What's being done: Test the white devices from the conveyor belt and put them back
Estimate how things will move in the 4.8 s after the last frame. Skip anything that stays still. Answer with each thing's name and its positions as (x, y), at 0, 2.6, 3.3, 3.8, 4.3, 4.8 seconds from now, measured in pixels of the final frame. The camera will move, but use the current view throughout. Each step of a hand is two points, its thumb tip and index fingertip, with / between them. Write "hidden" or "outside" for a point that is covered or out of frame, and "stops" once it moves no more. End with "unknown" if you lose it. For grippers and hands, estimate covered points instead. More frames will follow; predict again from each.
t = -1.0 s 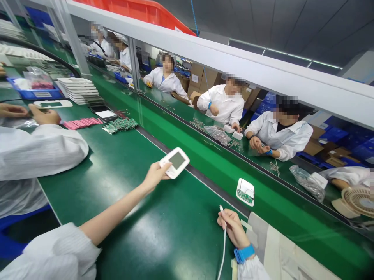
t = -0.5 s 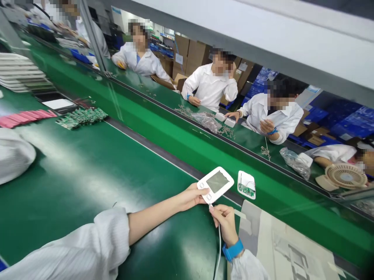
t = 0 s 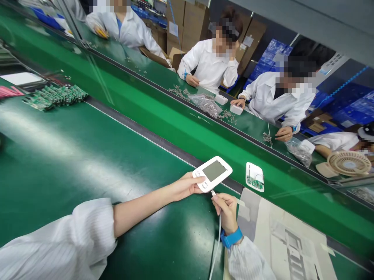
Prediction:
white device with screen: (212, 173) hidden (183, 129) (187, 139) (186, 149) (186, 149)
white charging cable: (220, 227) (228, 235) (222, 224) (219, 218) (215, 213) (218, 216)
left hand: (206, 179)/(211, 174) (211, 190)/(210, 184) (183, 138)/(182, 135) (206, 157)/(198, 142) (208, 177)/(213, 177) (207, 186)/(215, 184)
right hand: (213, 195)/(212, 204) (225, 191)/(218, 191) (212, 199)/(210, 208) (212, 196)/(210, 205) (217, 195)/(215, 196) (220, 195)/(219, 196)

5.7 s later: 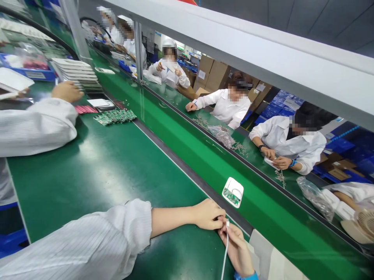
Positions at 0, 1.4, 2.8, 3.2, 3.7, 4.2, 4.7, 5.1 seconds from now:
left hand: (221, 223)/(219, 221) (225, 220)/(218, 219) stops

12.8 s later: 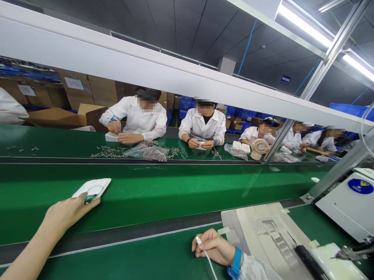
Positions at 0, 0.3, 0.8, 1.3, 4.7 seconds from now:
white charging cable: (207, 256) (209, 261) (212, 279) outside outside
white device with screen: (85, 190) (84, 186) (160, 204) (189, 221) (190, 231)
right hand: (200, 248)/(198, 251) (200, 249)/(198, 252) (199, 245)/(195, 252) (196, 251)/(197, 262) (210, 244)/(204, 257)

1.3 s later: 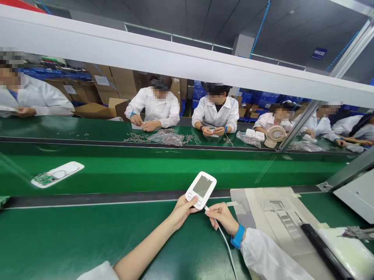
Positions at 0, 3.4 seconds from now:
left hand: (198, 197)/(200, 193) (203, 204)/(200, 202)
right hand: (206, 211)/(207, 219) (217, 207)/(212, 216)

